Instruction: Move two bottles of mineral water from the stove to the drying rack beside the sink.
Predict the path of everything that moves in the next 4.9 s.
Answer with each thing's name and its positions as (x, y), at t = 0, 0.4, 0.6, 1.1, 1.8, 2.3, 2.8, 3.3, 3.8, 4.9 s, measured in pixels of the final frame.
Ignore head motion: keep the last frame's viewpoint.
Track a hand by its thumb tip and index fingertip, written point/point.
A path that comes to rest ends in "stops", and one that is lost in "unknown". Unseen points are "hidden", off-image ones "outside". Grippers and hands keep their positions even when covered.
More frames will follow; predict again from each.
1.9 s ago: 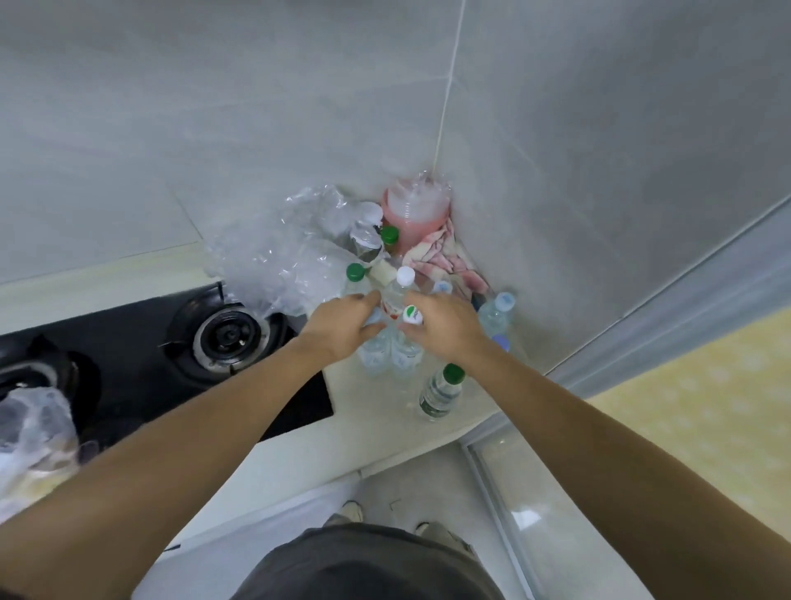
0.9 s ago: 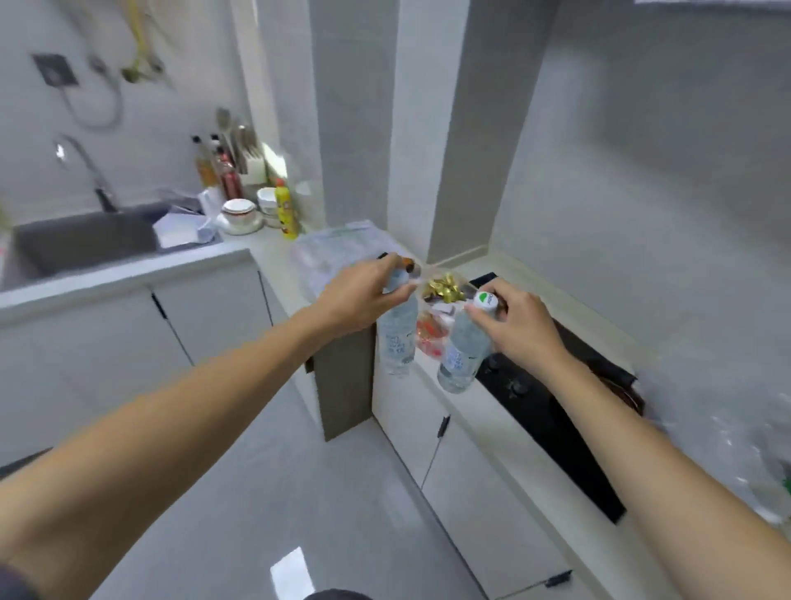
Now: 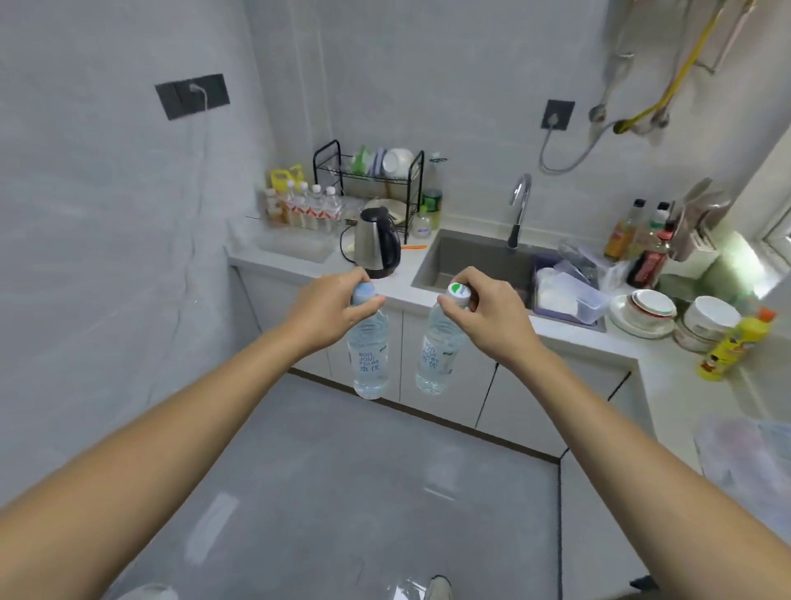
blue-tinted water bottle with light blue cap: (367, 345) (302, 265) (271, 244) (254, 194) (290, 169) (300, 191) (302, 195) stops
water bottle with white and green cap: (441, 343) (358, 248) (319, 229) (283, 185) (307, 169) (313, 195) stops
left hand: (382, 298)/(364, 299) (300, 237)/(285, 243) (268, 217)/(254, 224) (261, 179)/(252, 182) (296, 166)/(287, 164) (310, 195)/(305, 188) (313, 201)/(310, 192) (312, 202)/(313, 196) (313, 202)/(312, 195) (316, 167)/(318, 161)
right hand: (441, 298)/(454, 298) (348, 226)/(358, 225) (311, 210)/(319, 210) (285, 173)/(292, 175) (307, 165)/(313, 166) (319, 192)/(326, 191) (321, 201)/(325, 197) (322, 205)/(325, 199) (322, 203)/(328, 199) (327, 174)/(338, 169)

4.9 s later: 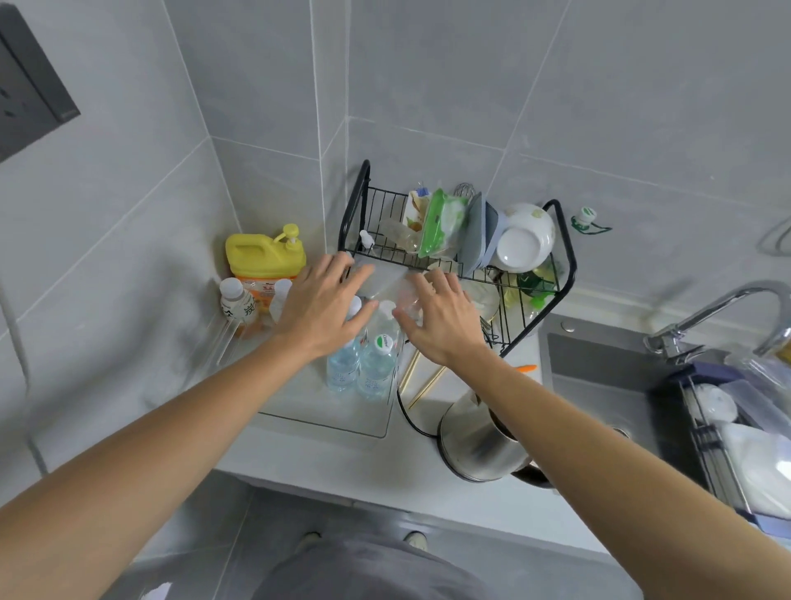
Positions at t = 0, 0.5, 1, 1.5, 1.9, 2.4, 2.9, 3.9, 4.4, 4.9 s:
left hand: (372, 298)/(364, 268) (532, 321)/(543, 257) outside unknown
right hand: (397, 309)/(413, 282) (552, 337)/(603, 296) outside unknown

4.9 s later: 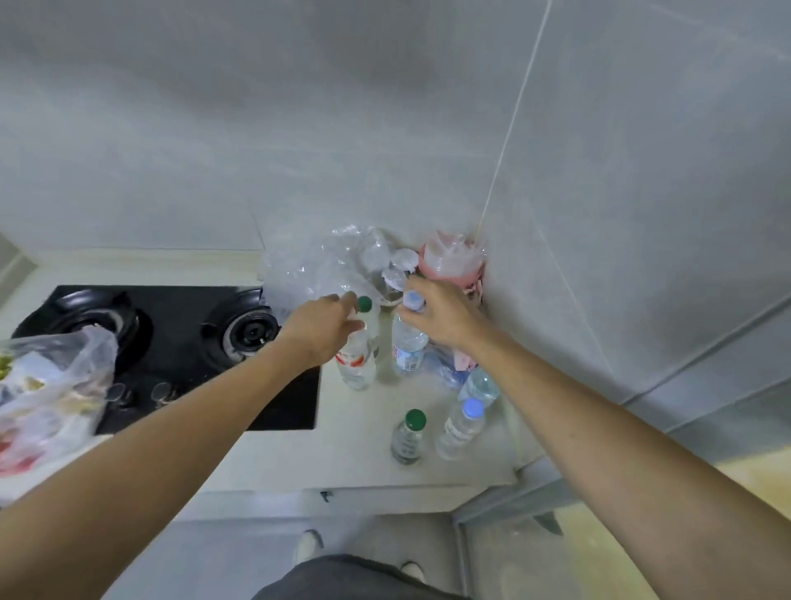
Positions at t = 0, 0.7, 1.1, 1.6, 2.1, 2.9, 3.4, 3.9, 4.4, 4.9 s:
water bottle with red label and white cap: (355, 354) outside hidden hidden hidden hidden hidden hidden hidden hidden
water bottle with blue label and pale blue cap: (409, 338) outside outside hidden hidden hidden hidden hidden hidden hidden
left hand: (360, 319)/(349, 309) outside unknown
right hand: (401, 311)/(418, 307) outside unknown

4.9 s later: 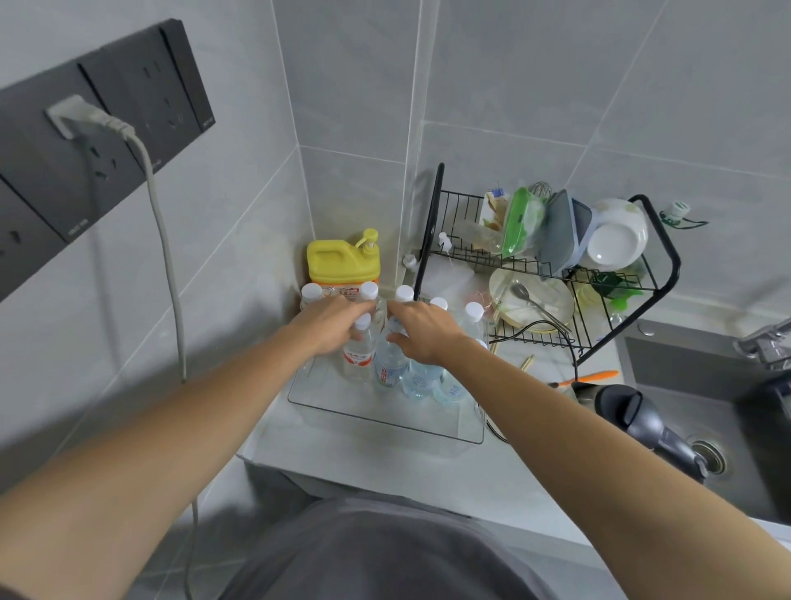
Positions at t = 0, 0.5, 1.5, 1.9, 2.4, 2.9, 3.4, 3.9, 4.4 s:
left hand: (356, 328)/(370, 314) (359, 331)/(371, 311) (385, 283)/(371, 263) (459, 268)/(458, 228) outside unknown
right hand: (390, 336)/(396, 319) (390, 337)/(394, 321) (391, 298)/(403, 278) (499, 293)/(530, 251) outside unknown

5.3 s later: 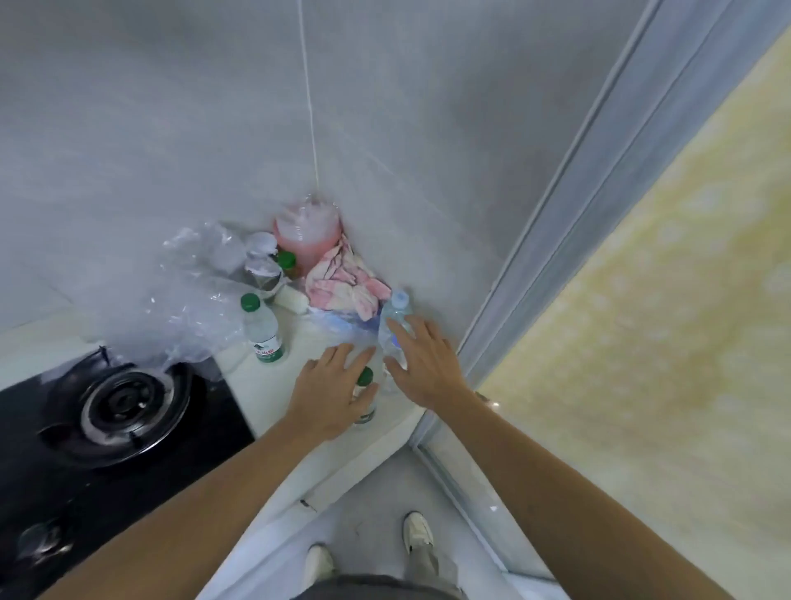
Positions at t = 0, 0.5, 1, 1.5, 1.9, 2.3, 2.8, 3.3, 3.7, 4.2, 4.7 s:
water bottle with dark green label and green cap: (363, 397) (366, 400) (286, 449) outside hidden hidden hidden hidden hidden hidden hidden
water bottle with white label and bright blue cap: (393, 370) (397, 363) (322, 404) outside hidden hidden hidden hidden hidden hidden hidden
left hand: (374, 386)/(366, 356) (373, 381)/(365, 375) (267, 426)/(247, 447) unknown
right hand: (388, 356)/(393, 319) (387, 346)/(399, 340) (294, 379)/(310, 366) outside unknown

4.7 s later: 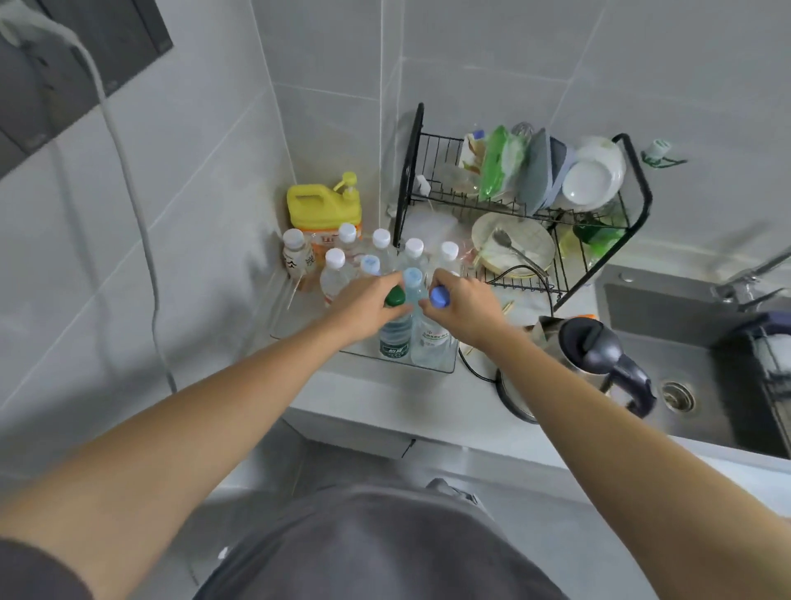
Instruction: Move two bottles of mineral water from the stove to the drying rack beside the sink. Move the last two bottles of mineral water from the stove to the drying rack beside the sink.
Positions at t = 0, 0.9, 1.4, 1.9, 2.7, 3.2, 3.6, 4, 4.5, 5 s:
water bottle with dark green label and green cap: (394, 325) (406, 334) (403, 335) (403, 334) (404, 327) (404, 331) (411, 342) (411, 342) hidden hidden
left hand: (412, 309)/(397, 299) (411, 322)/(405, 302) (410, 321)/(402, 304) (412, 319)/(401, 302) (410, 317)/(403, 297) (411, 324)/(405, 303) (422, 280)/(408, 268) (606, 325)/(631, 268) outside unknown
right hand: (423, 304)/(440, 298) (431, 326)/(442, 312) (428, 325)/(442, 313) (427, 323)/(444, 313) (427, 321)/(444, 308) (424, 321)/(446, 312) (444, 303)/(472, 290) (649, 360)/(708, 331) outside unknown

